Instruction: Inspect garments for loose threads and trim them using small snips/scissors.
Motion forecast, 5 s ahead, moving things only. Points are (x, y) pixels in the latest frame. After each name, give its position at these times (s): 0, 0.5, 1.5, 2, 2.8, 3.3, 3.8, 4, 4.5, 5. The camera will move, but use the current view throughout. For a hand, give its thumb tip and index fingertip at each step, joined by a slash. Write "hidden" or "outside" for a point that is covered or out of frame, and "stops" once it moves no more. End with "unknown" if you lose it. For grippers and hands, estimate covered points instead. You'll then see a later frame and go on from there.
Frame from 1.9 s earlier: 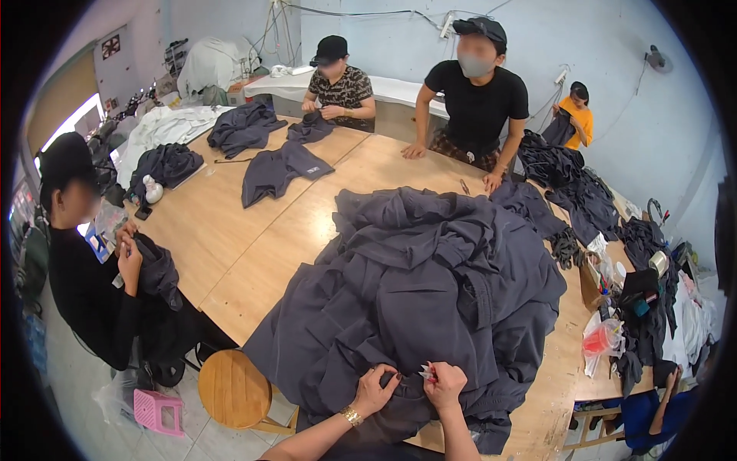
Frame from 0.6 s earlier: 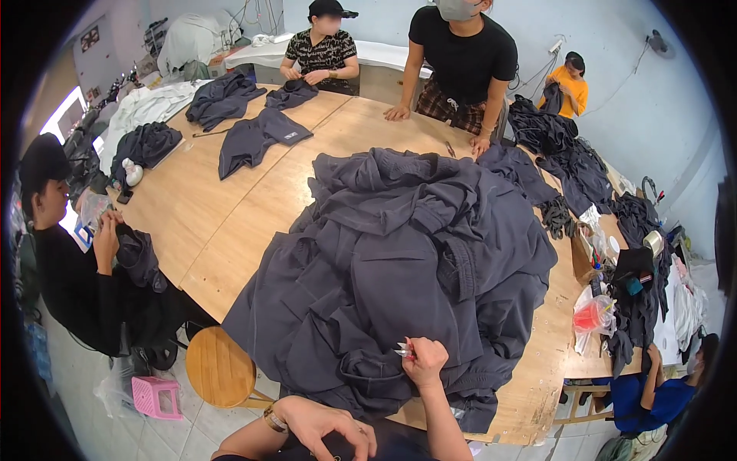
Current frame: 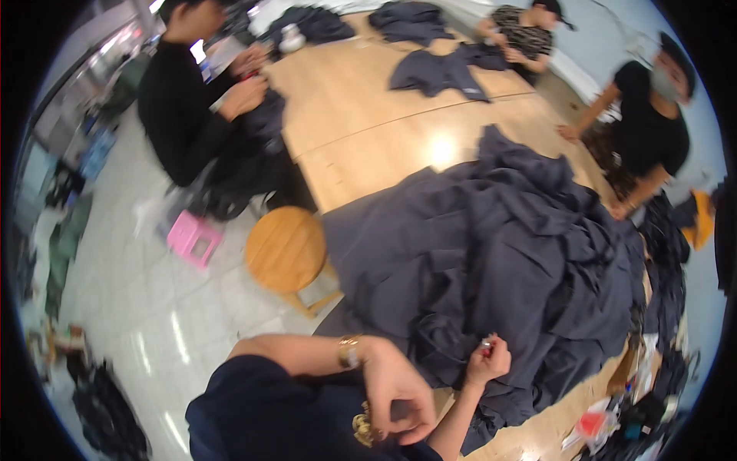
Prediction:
red-handled thread snips: (487, 347) (494, 345) (473, 340) (470, 340) (468, 337) (467, 336) (465, 334) (467, 336) (464, 335) (479, 338)
left hand: (374, 442)/(395, 441) (391, 410)/(421, 405) (300, 300)/(273, 275) (300, 286)/(263, 275) (281, 273)/(289, 286) (291, 279)/(293, 291) (290, 304)/(291, 304) (288, 317)/(291, 314) (319, 347)/(328, 342) (334, 372)/(342, 369)
right hand: (491, 337)/(491, 338) (495, 332)/(497, 334) (477, 333)/(479, 341) (477, 333)/(477, 341) (475, 331)/(474, 345) (472, 328)/(473, 343) (472, 327)/(472, 341) (473, 328)/(473, 342) (471, 329)/(470, 342) (481, 332)/(481, 338)

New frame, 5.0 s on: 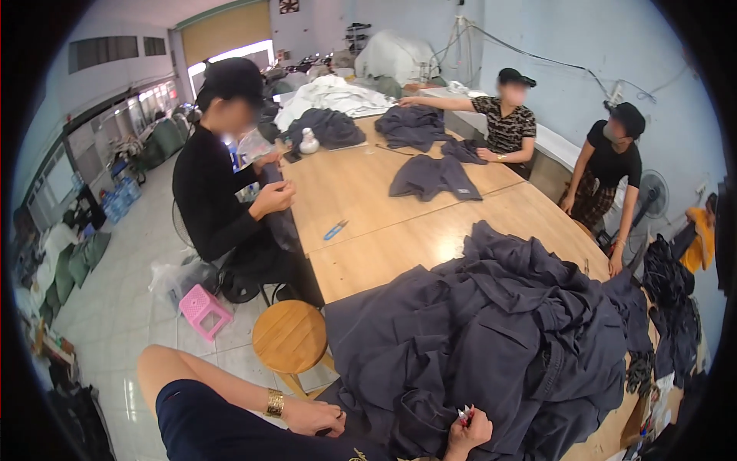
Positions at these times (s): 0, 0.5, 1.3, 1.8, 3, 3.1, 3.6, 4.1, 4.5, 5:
red-handled thread snips: (466, 415) (468, 417) (485, 422) (506, 433) (494, 435) (481, 432) (419, 445) (406, 443) outside hidden
dark grey shorts: (409, 415) (410, 417) (428, 392) (434, 417) (427, 419) (427, 416) (419, 408) (420, 402) (428, 418) (424, 405)
left hand: (322, 437)/(330, 436) (321, 443)/(336, 443) (453, 424)/(465, 402) (437, 417)/(441, 406) (440, 393)/(443, 391) (442, 388)/(445, 385) (402, 389)/(399, 389) (415, 403)/(422, 418) (402, 366)/(401, 365) (422, 341)/(426, 337)
right hand: (469, 410)/(468, 415) (469, 413)/(470, 412) (484, 414)/(482, 414) (499, 422)/(494, 424) (481, 421)/(481, 423) (466, 419)/(466, 420) (420, 438)/(427, 431) (413, 444)/(422, 431) outside (443, 414)/(453, 423)

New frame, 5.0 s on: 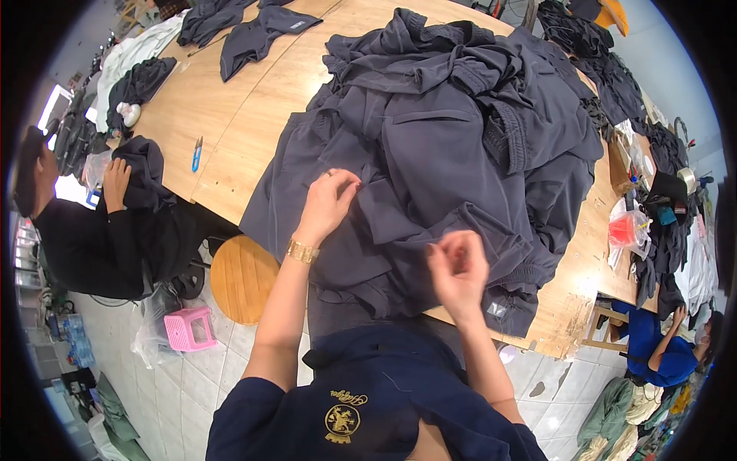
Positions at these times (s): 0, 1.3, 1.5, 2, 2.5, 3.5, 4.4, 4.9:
red-handled thread snips: hidden (483, 207) (474, 205) (552, 192) (574, 163) (549, 190) (522, 187) (544, 188)
dark grey shorts: (403, 248) (393, 243) (389, 236) (425, 235) (440, 214) (438, 223) stops
round wooden stool: (244, 280) (244, 280) (244, 280) (244, 280) (244, 280) (261, 280) (260, 291) (244, 298)
left hand: (349, 183)/(350, 177) (328, 193)/(361, 227) (340, 202)/(352, 189) (357, 248)/(344, 229) (285, 243)/(275, 247) (275, 301)/(283, 301) (279, 298)/(291, 289) (255, 313)/(267, 310)
right hand: (430, 247)/(449, 250) (448, 205)/(466, 213) (443, 208)/(462, 215) (537, 174)/(549, 197) (557, 147)/(566, 168) (529, 174)/(531, 181) (502, 174)/(510, 182) (514, 175)/(521, 188)

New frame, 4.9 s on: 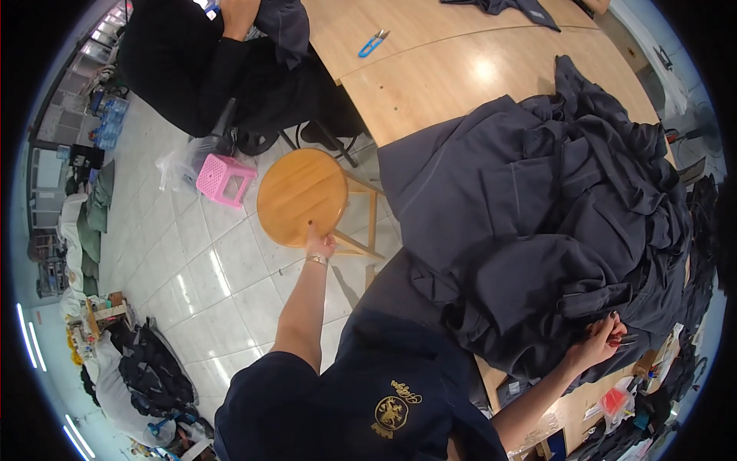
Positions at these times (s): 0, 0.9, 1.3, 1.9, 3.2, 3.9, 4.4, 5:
red-handled thread snips: (620, 340) (611, 328) hidden hidden (604, 357) (650, 361) (602, 389) (573, 362)
dark grey shorts: (536, 294) (532, 293) (537, 274) (541, 264) (554, 326) (574, 305) (534, 275) (545, 297)
round wooden stool: (302, 198) (313, 212) (320, 208) (318, 206) stops
left hand: (303, 220)/(314, 223) (335, 226)/(343, 227) (359, 219)/(368, 228) (375, 245)/(341, 209) (474, 234)/(471, 235) (492, 180)/(490, 152) (476, 227)/(473, 216) (503, 231)/(502, 228)
right hand: (613, 312)/(608, 324) (611, 305)/(605, 318) (612, 299)/(609, 312) (649, 286)/(640, 306) (601, 331)/(600, 323) (650, 339)/(648, 341) (604, 373)/(611, 363) (572, 340)/(577, 335)

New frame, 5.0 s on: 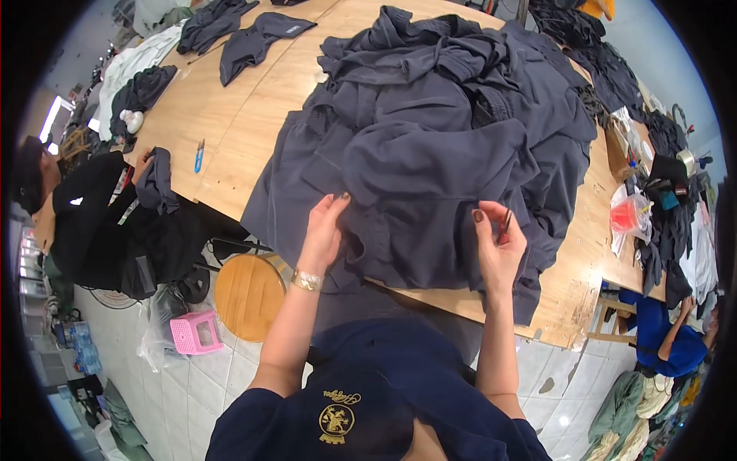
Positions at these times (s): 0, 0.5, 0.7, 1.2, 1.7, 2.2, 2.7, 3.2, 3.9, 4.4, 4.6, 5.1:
red-handled thread snips: (504, 227) (472, 187) (474, 165) (476, 170) (464, 198) (532, 164) hidden hidden hidden (666, 314) (634, 152) (514, 152)
dark grey shorts: (420, 207) (421, 204) (410, 212) (408, 200) (384, 195) (382, 224) stops
left hand: (347, 197)/(347, 196) (378, 231)/(378, 225) (370, 210)/(328, 197) (417, 136)/(409, 132) (314, 112)/(338, 119) (424, 204)/(427, 208) (426, 227)/(423, 228) stops
right hand: (479, 213)/(483, 204) (454, 176)/(456, 163) (464, 158)/(461, 139) (476, 172)/(475, 153) (453, 187)/(446, 178) (524, 156)/(505, 144) unknown

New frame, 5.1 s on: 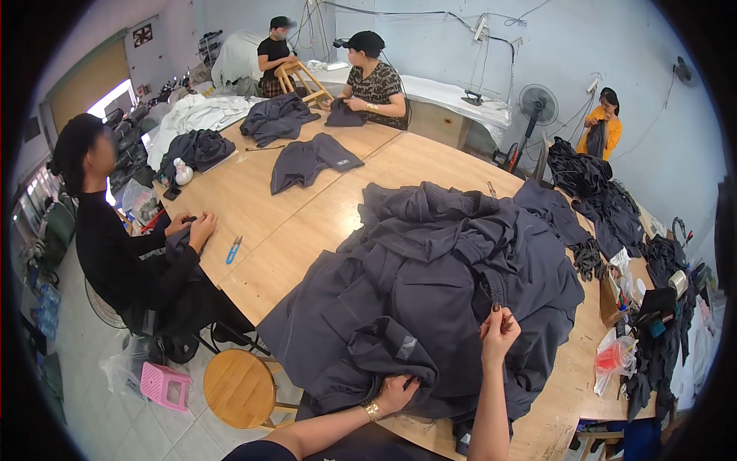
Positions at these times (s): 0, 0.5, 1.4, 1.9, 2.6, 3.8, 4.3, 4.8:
red-handled thread snips: (504, 324) (479, 344) (427, 380) (424, 381) (451, 378) (461, 373) (394, 350) (432, 372)
dark grey shorts: (382, 363) (379, 362) (383, 364) (383, 364) (388, 369) (387, 370) (366, 366) (378, 363)
left hand: (418, 380)/(416, 376) (409, 358)/(405, 368) (404, 361)/(413, 366) (409, 366)/(414, 374) (377, 356)/(374, 360) (382, 409)/(370, 391) (358, 372)/(365, 363) (382, 353)/(401, 351)
right hand: (496, 306)/(489, 325) (498, 319)/(488, 334) (419, 388)/(430, 386) (420, 388)/(432, 384) (435, 369)/(437, 373) (446, 370)/(444, 376) (396, 349)/(394, 351) (426, 380)/(431, 371)

